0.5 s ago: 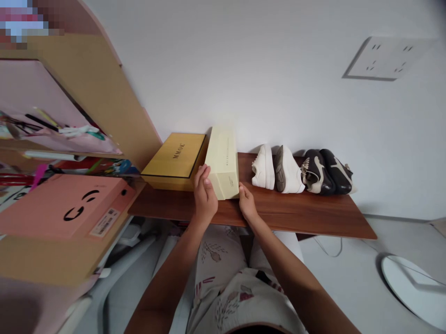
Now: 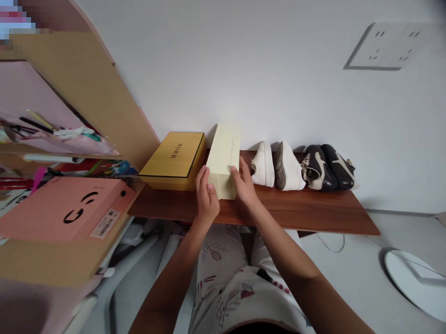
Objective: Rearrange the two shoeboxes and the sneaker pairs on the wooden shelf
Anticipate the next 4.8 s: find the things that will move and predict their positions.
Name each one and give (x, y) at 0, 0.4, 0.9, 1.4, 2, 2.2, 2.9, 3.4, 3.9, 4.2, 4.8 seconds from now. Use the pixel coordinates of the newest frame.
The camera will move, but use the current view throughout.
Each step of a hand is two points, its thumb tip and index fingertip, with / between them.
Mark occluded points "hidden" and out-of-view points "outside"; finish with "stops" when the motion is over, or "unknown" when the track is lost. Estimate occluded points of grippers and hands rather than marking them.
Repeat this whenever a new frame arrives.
left hand: (211, 188)/(208, 169) (205, 183)/(211, 181) (205, 180)/(207, 181) (203, 180)/(202, 177) (204, 175)/(203, 173) (204, 176)/(201, 173) (269, 187)/(250, 175) (272, 181)/(255, 174) (276, 181)/(265, 170) (274, 184)/(269, 172) (269, 182)/(271, 175)
right hand: (235, 169)/(240, 158) (244, 168)/(249, 154) (254, 179)/(251, 168) (248, 185)/(239, 181) (245, 179)/(238, 178) (245, 181)/(238, 179) (301, 184)/(305, 183) (287, 186)/(293, 185) (291, 180)/(295, 174) (286, 183)/(289, 173) (280, 183)/(281, 174)

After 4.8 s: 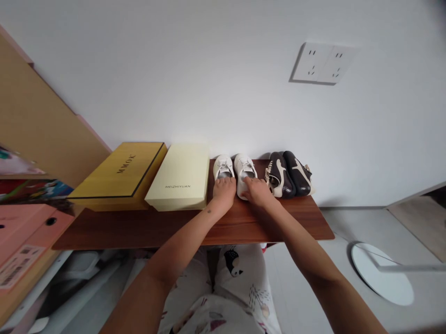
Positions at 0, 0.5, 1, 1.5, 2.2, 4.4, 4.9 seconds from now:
black sneaker with cream stripe: (280, 175) (280, 175) (278, 174) (278, 172) (269, 170) (270, 178) (270, 178)
black sneaker with cream stripe: (298, 173) (298, 173) (298, 173) (302, 173) (294, 171) (291, 180) (291, 180)
left hand: (232, 194)/(234, 186) (234, 195)/(233, 180) (280, 199)/(273, 185) (290, 193)/(283, 189) (282, 195)/(282, 190) (87, 189)/(80, 190) (125, 215)/(132, 214)
right hand: (243, 195)/(244, 185) (247, 195)/(248, 184) (309, 183)/(313, 182) (300, 184)/(302, 181) (292, 188)/(295, 183) (176, 191)/(187, 193) (167, 210)/(162, 207)

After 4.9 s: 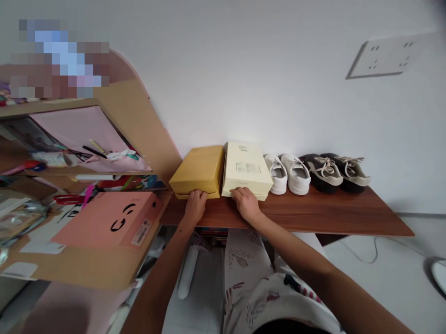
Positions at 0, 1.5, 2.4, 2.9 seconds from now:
black sneaker with cream stripe: (323, 173) (323, 173) (323, 168) (331, 169)
left hand: (203, 200)/(206, 200) (284, 174)/(283, 170) (344, 184)/(340, 175) (336, 184)/(325, 177)
right hand: (235, 197)/(230, 195) (316, 184)/(316, 186) (351, 176)/(363, 174) (373, 175)/(374, 175)

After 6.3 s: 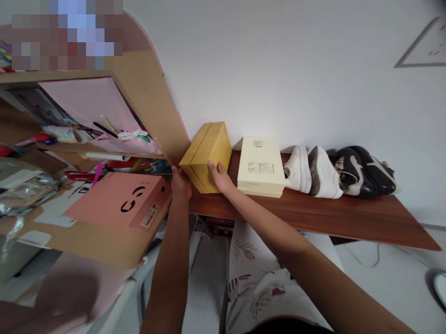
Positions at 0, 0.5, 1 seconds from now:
left hand: (172, 165)/(186, 165) (195, 177)/(198, 178) unknown
right hand: (210, 164)/(217, 161) (216, 162)/(225, 159) (221, 173)/(223, 171)

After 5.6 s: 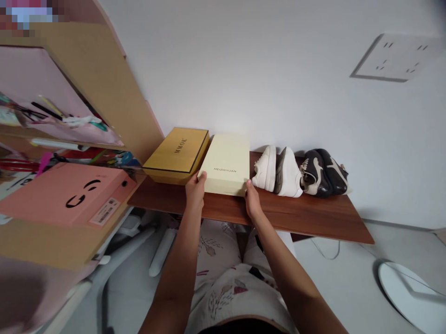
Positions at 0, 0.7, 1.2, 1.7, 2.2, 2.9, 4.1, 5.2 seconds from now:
left hand: (205, 172)/(204, 170) (202, 176)/(200, 174) (269, 190)/(258, 177) (275, 187)/(261, 177) (270, 192)/(271, 179) (272, 187)/(272, 177) (317, 197)/(319, 187) (221, 198)/(219, 196)
right hand: (248, 183)/(242, 178) (248, 185)/(246, 181) (300, 192)/(304, 189) (289, 186)/(294, 181) (281, 192)/(283, 183) (281, 187)/(283, 180) (329, 189)/(331, 180) (266, 222)/(264, 219)

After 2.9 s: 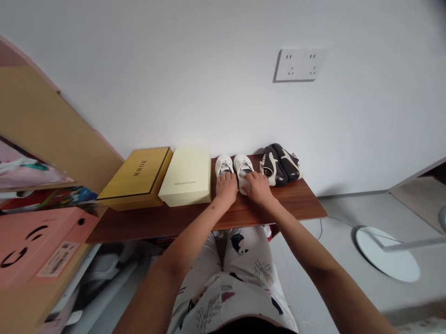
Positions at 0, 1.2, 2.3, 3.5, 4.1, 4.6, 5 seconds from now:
left hand: (236, 188)/(235, 179) (278, 187)/(278, 178) (186, 211)/(185, 209) (150, 209)/(149, 208) (138, 201)/(135, 201) (232, 182)/(226, 177) (222, 179)/(216, 178)
right hand: (243, 186)/(245, 179) (287, 177)/(287, 169) (230, 223)/(230, 221) (179, 208)/(176, 209) (191, 214)/(188, 210) (244, 180)/(254, 176) (260, 175)/(255, 175)

